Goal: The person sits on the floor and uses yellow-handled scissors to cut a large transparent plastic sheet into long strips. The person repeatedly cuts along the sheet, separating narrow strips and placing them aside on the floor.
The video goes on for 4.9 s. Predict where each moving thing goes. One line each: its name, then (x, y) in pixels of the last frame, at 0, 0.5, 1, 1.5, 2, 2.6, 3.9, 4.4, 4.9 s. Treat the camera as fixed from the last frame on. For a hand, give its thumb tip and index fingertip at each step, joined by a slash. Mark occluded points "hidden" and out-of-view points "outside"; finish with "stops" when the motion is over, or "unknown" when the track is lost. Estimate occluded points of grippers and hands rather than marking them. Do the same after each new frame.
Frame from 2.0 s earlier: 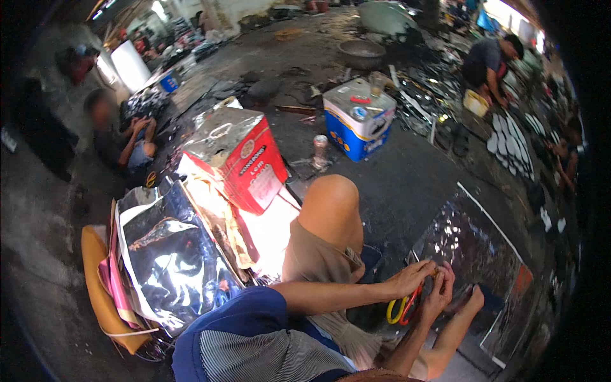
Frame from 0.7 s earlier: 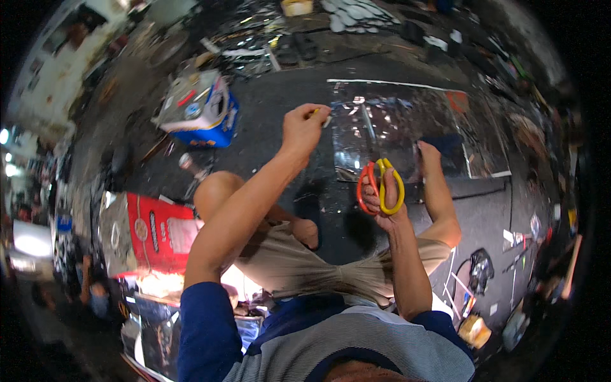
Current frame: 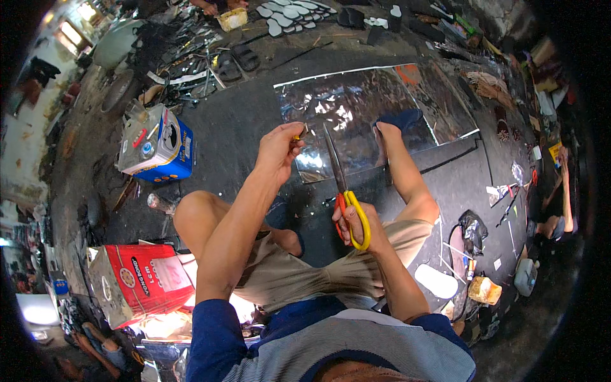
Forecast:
yellow and red handled scissors: (344, 194) (337, 198) (350, 199) (341, 202) (335, 200) (335, 199) (335, 199) (330, 196) (330, 196)
small yellow cutting guide: (301, 136) (298, 132) (307, 141) (306, 131) (307, 130) (309, 131) (315, 136) hidden hidden
left hand: (299, 128)/(300, 127) (295, 125)/(297, 123) (306, 136)/(303, 127) (301, 131)/(302, 130) (301, 130)/(304, 129) (304, 132)/(306, 131) (312, 130)/(312, 130) stops
right hand: (344, 208)/(338, 219) (340, 210)/(332, 222) (357, 207)/(342, 222) (343, 214)/(335, 224) (330, 219)/(336, 223) (329, 218)/(337, 221) (327, 217)/(335, 221) (325, 213)/(336, 220) (321, 213)/(334, 222)

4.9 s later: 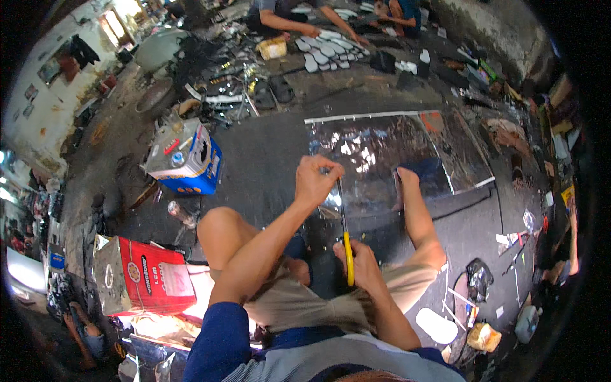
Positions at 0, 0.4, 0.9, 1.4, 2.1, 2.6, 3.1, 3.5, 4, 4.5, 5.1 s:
yellow and red handled scissors: (346, 232) (347, 237) (350, 236) (351, 236) (345, 226) (351, 227) (337, 229) (319, 248) (320, 240) (319, 240) (318, 236)
small yellow cutting guide: hidden hidden hidden hidden (337, 183) (348, 191) (330, 193) (307, 215) (313, 209) (311, 209) (309, 206)
large shiny plastic sheet: (398, 159) (398, 159) (398, 159) (398, 159) (398, 159) (398, 159) (373, 163) (366, 167) stops
left hand: (338, 171)/(336, 170) (341, 176)/(337, 173) (342, 177)/(337, 177) (342, 182)/(337, 180) (299, 152)/(298, 136) (330, 207)/(325, 210) (308, 206)/(309, 209) (309, 208)/(307, 212) (311, 206)/(307, 212) (311, 215)/(311, 224) (311, 217)/(308, 226)
right hand: (335, 246)/(346, 257) (337, 245)/(348, 262) (342, 242)/(354, 264) (341, 244)/(353, 265) (340, 228)/(340, 248) (350, 229)/(345, 249) (338, 229)/(333, 250) (322, 247)/(317, 272) (322, 240)/(317, 261) (314, 242)/(318, 261) (315, 235)/(318, 258)

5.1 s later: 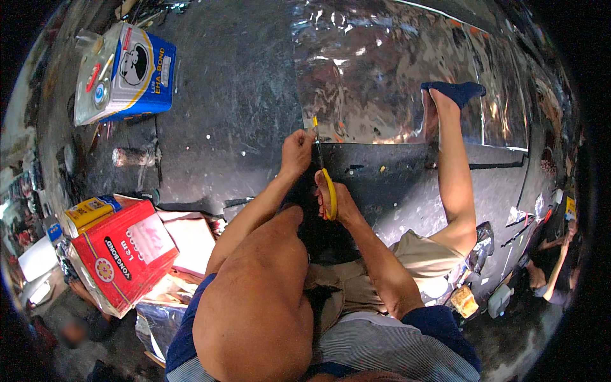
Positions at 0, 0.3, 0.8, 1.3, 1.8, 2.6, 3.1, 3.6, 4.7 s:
yellow and red handled scissors: (324, 171) (324, 170) (324, 169) (323, 161) (321, 153) (315, 96) (304, 48) (300, 13) (337, 197)
small yellow cutting guide: (312, 122) (312, 121) (312, 120) (310, 113) (310, 106) (303, 58) (296, 16) outside (322, 145)
large shiny plastic sheet: (406, 74) (404, 75) (405, 75) (404, 73) (403, 73) (405, 66) (405, 55) (410, 54) (417, 84)
narrow shiny plastic strip: hidden hidden hidden hidden hidden hidden (302, 93) (296, 64) (270, 77)
left hand: (312, 133)/(307, 144) (312, 134)/(307, 145) (313, 134)/(308, 143) (313, 133)/(309, 144) (313, 133)/(312, 144) (314, 126)/(317, 140) (310, 133)/(311, 146) (304, 138)/(305, 150) (317, 120)/(314, 126)
right hand: (320, 173)/(321, 200) (320, 172)/(318, 198) (318, 172)/(319, 196) (316, 164)/(320, 193) (315, 155)/(321, 186) (304, 104)/(309, 104) (294, 52)/(300, 56) (293, 5)/(292, 25) (344, 199)/(329, 221)

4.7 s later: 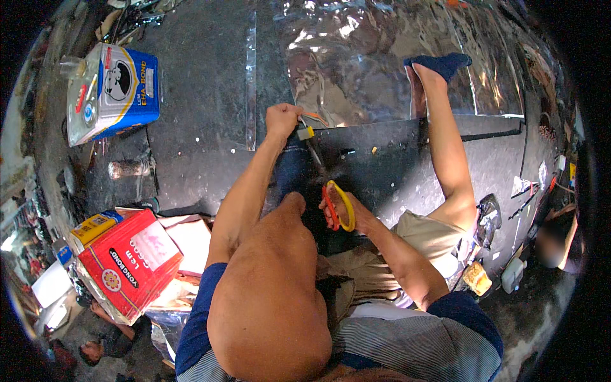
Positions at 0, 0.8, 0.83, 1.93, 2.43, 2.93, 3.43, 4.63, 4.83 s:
yellow and red handled scissors: (328, 183) (325, 168) (324, 166) (319, 150) (315, 136) (309, 95) (294, 48) outside outside
small yellow cutting guide: (306, 133) (308, 121) (307, 120) (302, 103) (298, 92) (291, 58) (280, 18) outside outside
large shiny plastic sheet: (397, 59) (395, 60) (393, 58) (395, 57) (393, 55) (394, 49) (396, 43) stops
narrow shiny plastic strip: hidden hidden hidden hidden hidden hidden (291, 79) (278, 53) (265, 66)
left hand: (301, 110)/(299, 116) (298, 112)/(297, 117) (299, 113)/(298, 119) (306, 122)/(304, 133) (306, 120)/(306, 129) (306, 117)/(310, 127) (304, 119)/(309, 125) (297, 139)/(301, 143) (280, 144)/(278, 148)
right hand: (335, 184)/(324, 209) (325, 167)/(320, 191) (324, 168)/(321, 190) (315, 154)/(318, 178) (309, 138)/(318, 167) (301, 102)/(305, 100) (286, 44)/(293, 64) outside/(282, 10) outside/(283, 14)

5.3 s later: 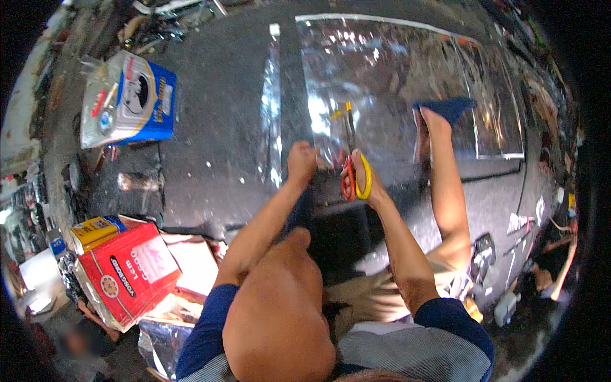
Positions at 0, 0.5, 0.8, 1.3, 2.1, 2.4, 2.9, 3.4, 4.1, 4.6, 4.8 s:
yellow and red handled scissors: (354, 156) (337, 213) (341, 199) (338, 193) (339, 181) (336, 156) (331, 102) (320, 46) (319, 34) (320, 30) (329, 45)
small yellow cutting guide: (345, 108) (328, 165) (331, 154) (328, 148) (327, 136) (323, 114) (317, 66) (308, 18) (307, 6) (310, 2) (319, 11)
large shiny plastic sheet: (412, 92) (416, 102) (415, 104) (414, 103) (413, 104) (412, 101) (413, 91) (419, 88) stops
narrow shiny plastic strip: hidden hidden hidden hidden hidden hidden (323, 123) (317, 92) (309, 91) (289, 98) (285, 105)
left hand: (320, 151)/(312, 146) (324, 147)/(323, 151) (324, 147)/(321, 154) (327, 161)/(327, 166) (330, 159)/(329, 168) (330, 156)/(332, 165) (332, 159)/(334, 168) (327, 168)/(329, 175) (313, 172)/(312, 183) (288, 177)/(288, 184) (289, 171)/(279, 163)
right hand: (359, 151)/(348, 175) (335, 222)/(330, 233) (341, 202)/(335, 219) (335, 196)/(333, 218) (334, 183)/(337, 208) (332, 153)/(334, 178) (324, 99)/(324, 119) (314, 37)/(314, 63) (309, 20)/(310, 48) (312, 20)/(317, 45) (328, 37)/(328, 63)

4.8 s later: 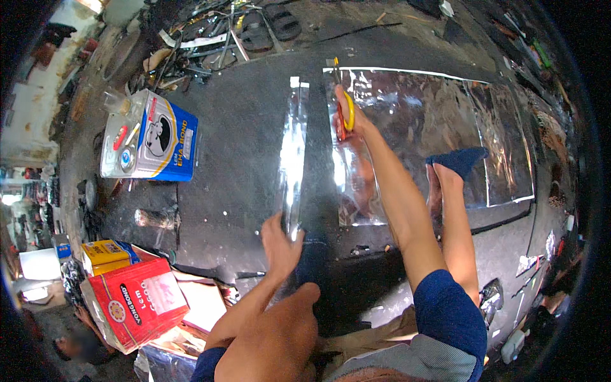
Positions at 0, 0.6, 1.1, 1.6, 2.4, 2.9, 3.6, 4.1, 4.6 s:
yellow and red handled scissors: (344, 98) (363, 279) (360, 256) (357, 249) (357, 233) (355, 187) (344, 113) (339, 87) (362, 100)
small yellow cutting guide: (333, 62) (352, 231) (353, 209) (349, 204) (349, 190) (344, 148) (332, 79) (328, 56) (351, 61)
large shiny plastic sheet: (430, 143) (430, 157) (430, 156) (430, 156) (429, 157) (430, 150) (432, 139) stops
narrow shiny plastic strip: hidden hidden hidden hidden hidden (344, 182) (344, 163) (337, 149) (311, 153)
left hand: (300, 228)/(291, 220) (344, 202)/(342, 205) (345, 198)/(340, 206) (349, 215)/(348, 219) (351, 214)/(352, 222) (353, 214)/(355, 222) (350, 226)/(351, 235) (341, 231)/(344, 237) (301, 223)/(291, 214)
right hand: (342, 91)/(342, 118) (368, 276)/(352, 297) (359, 258)/(352, 274) (355, 252)/(349, 269) (354, 236)/(352, 258) (346, 194)/(350, 197) (337, 104)/(339, 123) (330, 76)/(334, 106) (349, 93)/(351, 123)

